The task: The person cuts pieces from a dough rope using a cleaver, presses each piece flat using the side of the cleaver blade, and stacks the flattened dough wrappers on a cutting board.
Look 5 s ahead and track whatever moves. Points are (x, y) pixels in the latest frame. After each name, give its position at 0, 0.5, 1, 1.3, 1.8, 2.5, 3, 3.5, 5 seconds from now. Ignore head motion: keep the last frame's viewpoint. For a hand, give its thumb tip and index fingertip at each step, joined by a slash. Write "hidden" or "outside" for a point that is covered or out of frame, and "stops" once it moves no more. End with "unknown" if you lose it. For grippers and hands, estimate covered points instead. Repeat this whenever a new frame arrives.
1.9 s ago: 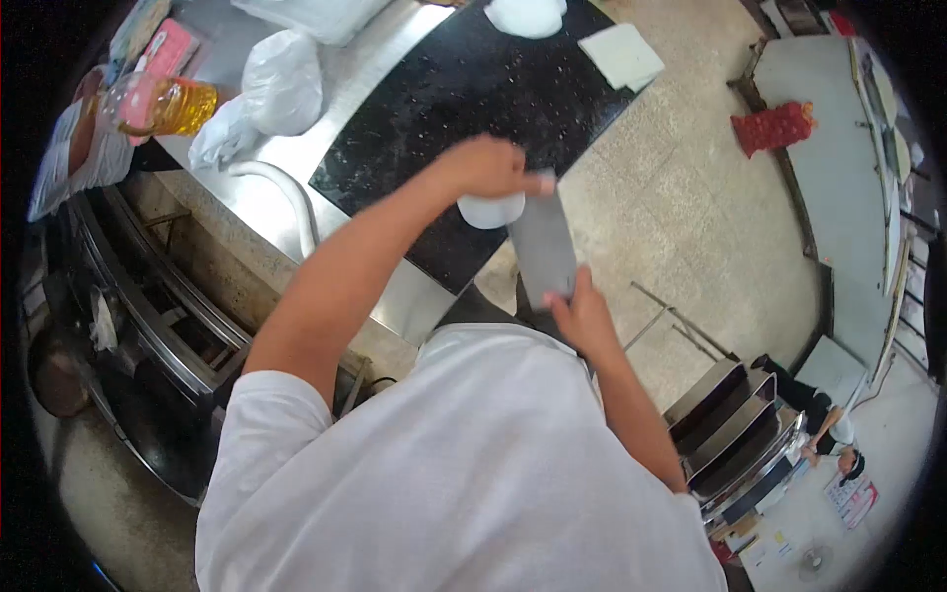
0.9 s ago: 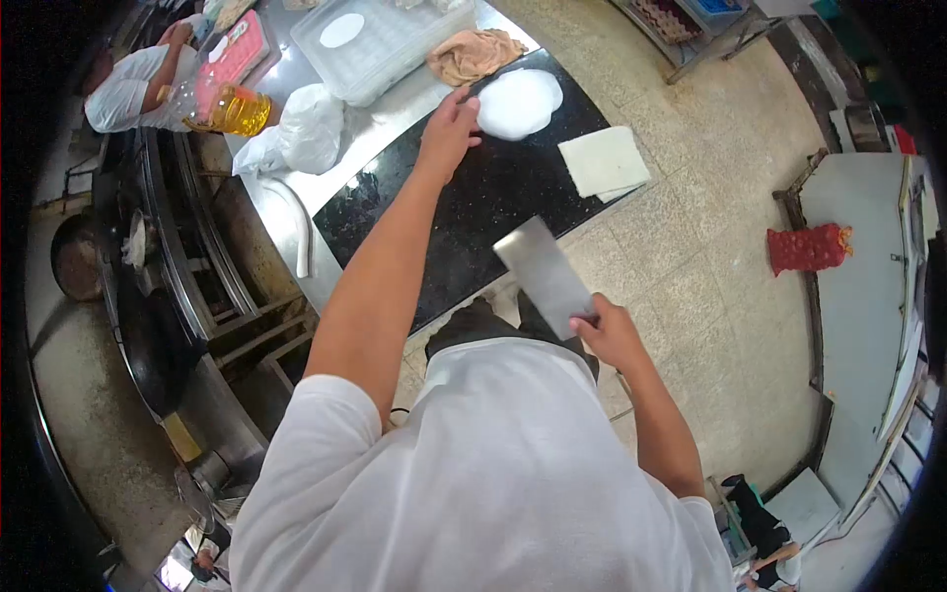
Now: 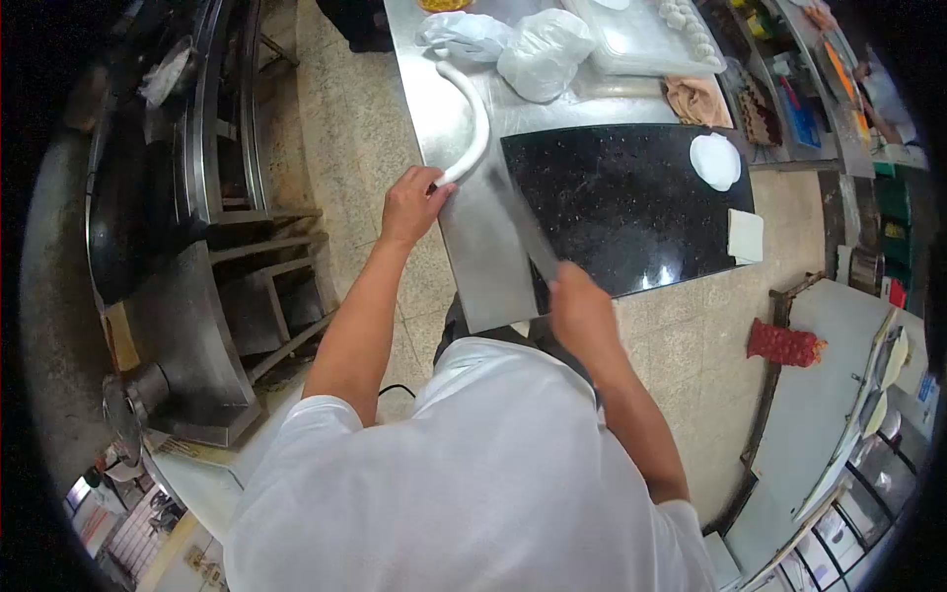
steel cleaver with black handle: (530, 229) (533, 285) (782, 287) (709, 261) (642, 275) (611, 316) (614, 320) (623, 317) (663, 251)
white dough piece: hidden (435, 188) (493, 210) (527, 224) (580, 249) (580, 249) (580, 249) (580, 249) (618, 255)
left hand: (451, 188)/(439, 176) (466, 181)/(451, 189) (650, 293)/(669, 260) (666, 278)/(679, 239) (672, 270)/(697, 245) (631, 330)/(653, 313) (630, 321)/(655, 305) (636, 322)/(662, 304) (637, 257)/(642, 239)
right hand: (555, 283)/(561, 276) (564, 338)/(567, 327) (759, 308)/(746, 308) (695, 294)/(688, 299) (642, 290)/(643, 294) (596, 344)/(616, 334) (602, 344)/(621, 330) (613, 345)/(628, 330) (650, 303)/(666, 304)

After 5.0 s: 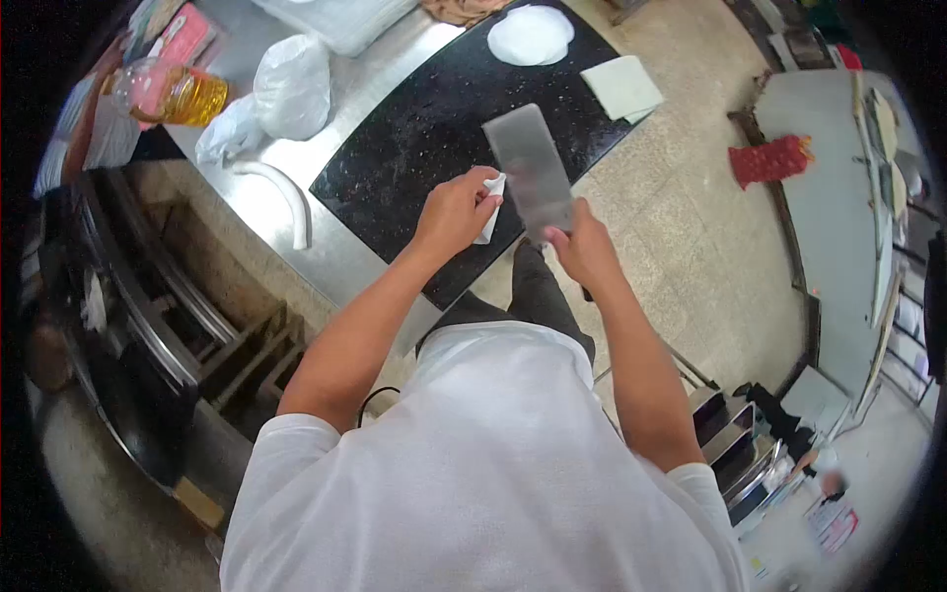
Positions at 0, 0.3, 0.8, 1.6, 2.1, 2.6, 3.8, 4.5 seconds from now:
steel cleaver with black handle: (530, 170) (505, 233) (660, 139) (322, 270) (463, 291) (644, 98) (527, 199) (526, 264)
white dough piece: (490, 204) (494, 224) (517, 43) stops
left hand: (498, 198)/(493, 177) (502, 196)/(497, 181) (492, 80)/(463, 57) (294, 249)/(280, 243) (352, 242)/(343, 255) (548, 197)/(542, 151) (546, 187)/(571, 151) (541, 260)/(561, 222)
right hand: (549, 232)/(570, 220) (537, 260)/(547, 235) (674, 189)/(671, 186) (376, 304)/(382, 292) (511, 336)/(520, 326) (643, 137)/(635, 148) (538, 230)/(558, 211) (532, 294)/(550, 266)

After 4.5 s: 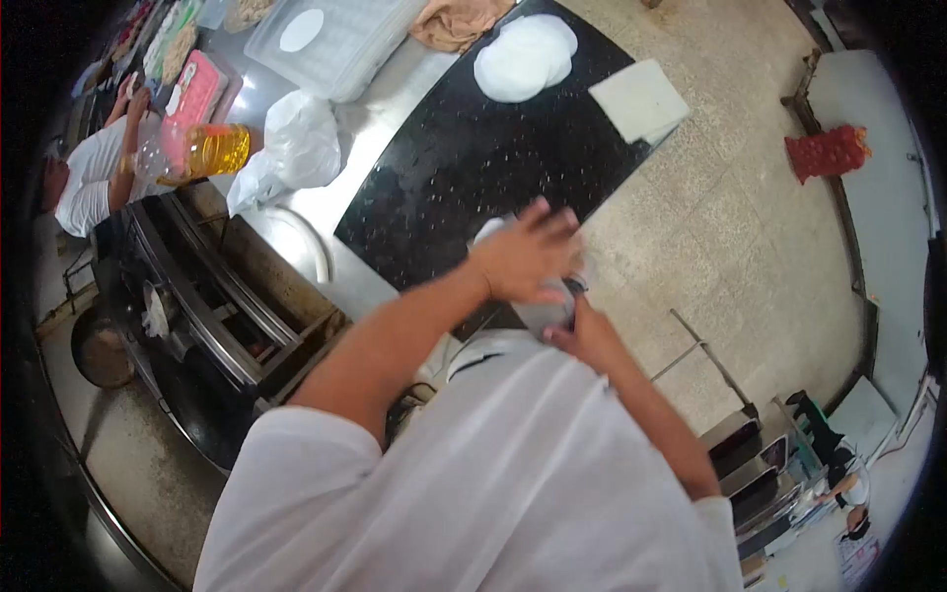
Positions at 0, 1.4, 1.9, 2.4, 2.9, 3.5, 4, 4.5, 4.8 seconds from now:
steel cleaver with black handle: (540, 302) (565, 214) (570, 295) (523, 275) (682, 113) (461, 284) (394, 342) (615, 286) (642, 118)
white dough rope: (306, 231) (306, 231) (306, 231) (306, 231) (306, 231) (329, 261) (352, 286) (343, 280) (343, 280)
white dough piece: (490, 231) (490, 231) (497, 252) (516, 223) (498, 78) stops
white dough piece: hidden hidden hidden hidden hidden hidden (351, 342) (383, 327) (407, 316)
left hand: (552, 299)/(576, 258) (582, 206)/(604, 158) (514, 238)/(508, 214) (499, 198)/(496, 178) (431, 182)/(411, 164) (370, 295)/(362, 285) (366, 330)/(358, 319) (518, 276)/(511, 235) (554, 255)/(551, 203)
right hand: (545, 331)/(568, 300) (571, 251)/(603, 219) (573, 355)/(595, 339) (565, 304)/(573, 279) (670, 183)/(666, 186) (496, 336)/(502, 336) (441, 369)/(452, 360) (631, 349)/(634, 348) (647, 159)/(641, 171)

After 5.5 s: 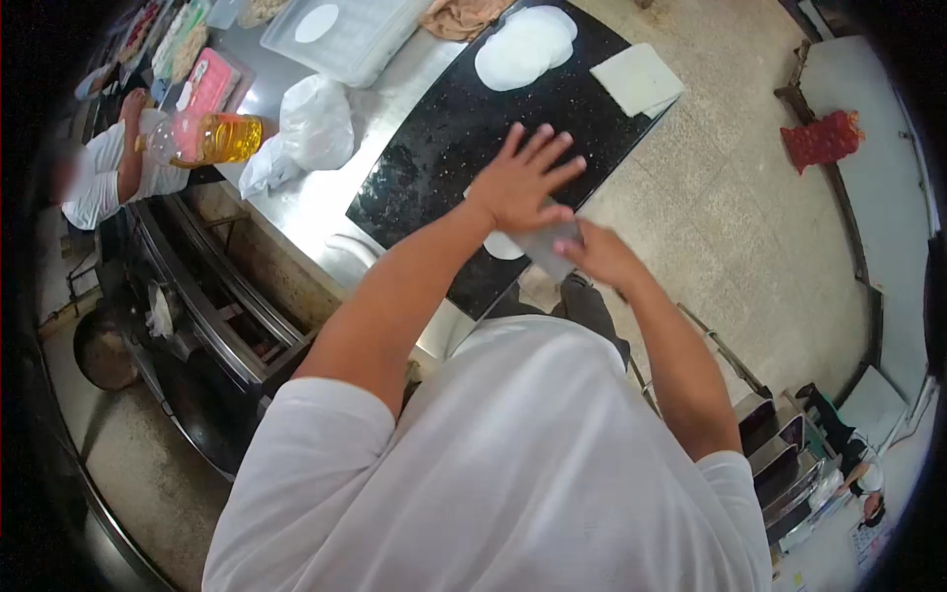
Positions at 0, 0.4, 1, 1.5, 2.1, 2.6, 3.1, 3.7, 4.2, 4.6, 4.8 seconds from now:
steel cleaver with black handle: (542, 237) (543, 229) (543, 220) (548, 230) (552, 237) (576, 198) (581, 219) (598, 206) (638, 97) (484, 268) (391, 320)
white dough piece: (503, 246) (503, 246) (503, 246) (503, 246) (503, 246) (503, 246) (506, 221) (515, 86) (503, 65) stops
left hand: (563, 221)/(578, 174) (554, 230)/(579, 190) (567, 208)/(580, 166) (571, 220)/(581, 176) (579, 219)/(592, 171) (601, 167)/(605, 116) (525, 221)/(518, 200) (492, 73)/(478, 60) (441, 270)/(421, 260) (392, 300)/(376, 297) (386, 304)/(375, 297)
right hand: (556, 255)/(569, 241) (556, 251)/(581, 218) (555, 261)/(582, 234) (562, 274)/(585, 242) (563, 267)/(585, 237) (580, 234)/(610, 214) (595, 276)/(615, 266) (641, 247)/(651, 232) (650, 141)/(649, 148) (531, 316)/(531, 304) (437, 336)/(440, 326)

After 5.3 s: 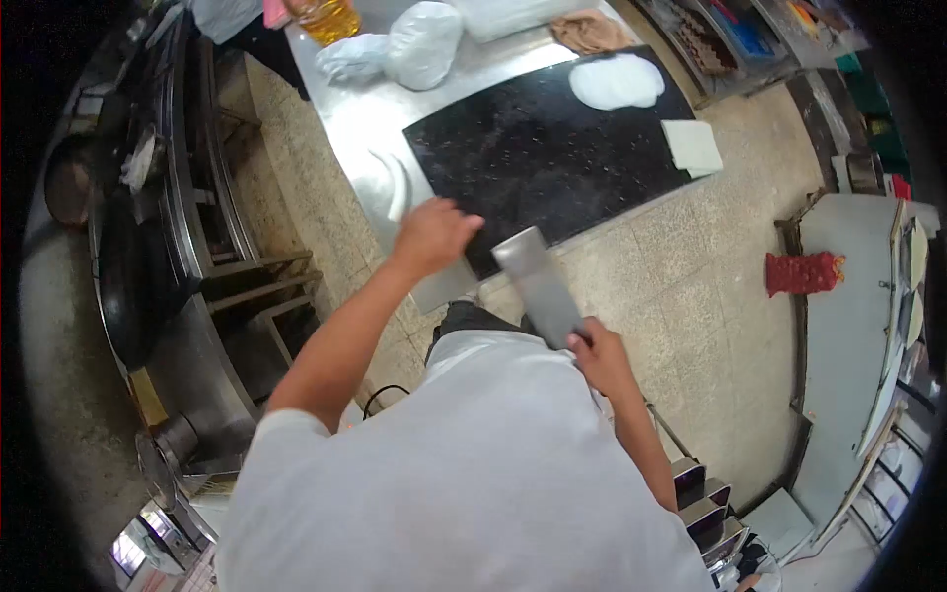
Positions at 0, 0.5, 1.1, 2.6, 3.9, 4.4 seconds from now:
steel cleaver with black handle: (539, 287) (686, 159) (578, 217) (599, 216) (583, 179) (633, 227)
white dough piece: hidden hidden (533, 224) (533, 224) (556, 193) (585, 92)
left hand: (476, 224)/(454, 229) (599, 208)/(605, 172) (606, 202)/(624, 171) (621, 210)/(638, 181) (560, 197)/(566, 176) (587, 89)/(574, 70)
right hand: (572, 334)/(578, 332) (682, 190)/(676, 200) (587, 232)/(597, 237) (605, 237)/(627, 227) (586, 239)/(606, 235) (661, 277)/(668, 273)

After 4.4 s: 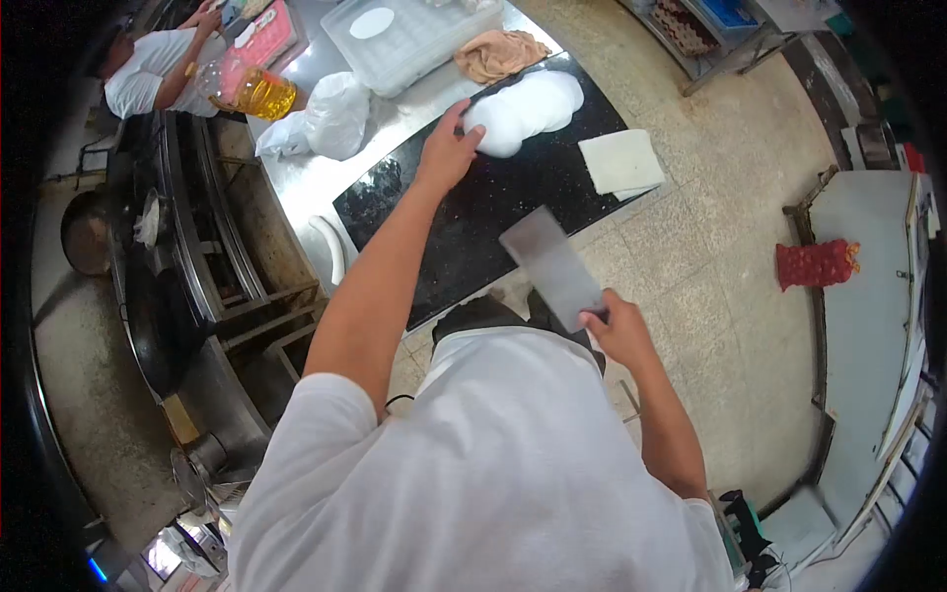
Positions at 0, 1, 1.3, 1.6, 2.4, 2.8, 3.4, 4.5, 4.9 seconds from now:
steel cleaver with black handle: (552, 268) (340, 297) (377, 312) (501, 325) (479, 302) (491, 307) (490, 309) (516, 300) (483, 310)
white dough piece: hidden hidden (316, 276) hidden hidden hidden (463, 245) stops
left hand: (483, 130)/(473, 109) (337, 287)/(328, 273) (323, 273)/(325, 269) (435, 282)/(435, 270) (501, 298)/(527, 264) (506, 297)/(539, 267) (506, 318)/(537, 293) (535, 304)/(564, 274) (500, 306)/(530, 273)
right hand: (583, 319)/(595, 311) (370, 323)/(373, 316) (414, 349)/(419, 339) (517, 380)/(530, 377) (494, 324)/(505, 311) (493, 330)/(510, 302) (489, 330)/(521, 311) (516, 329)/(546, 311) (486, 335)/(511, 311)

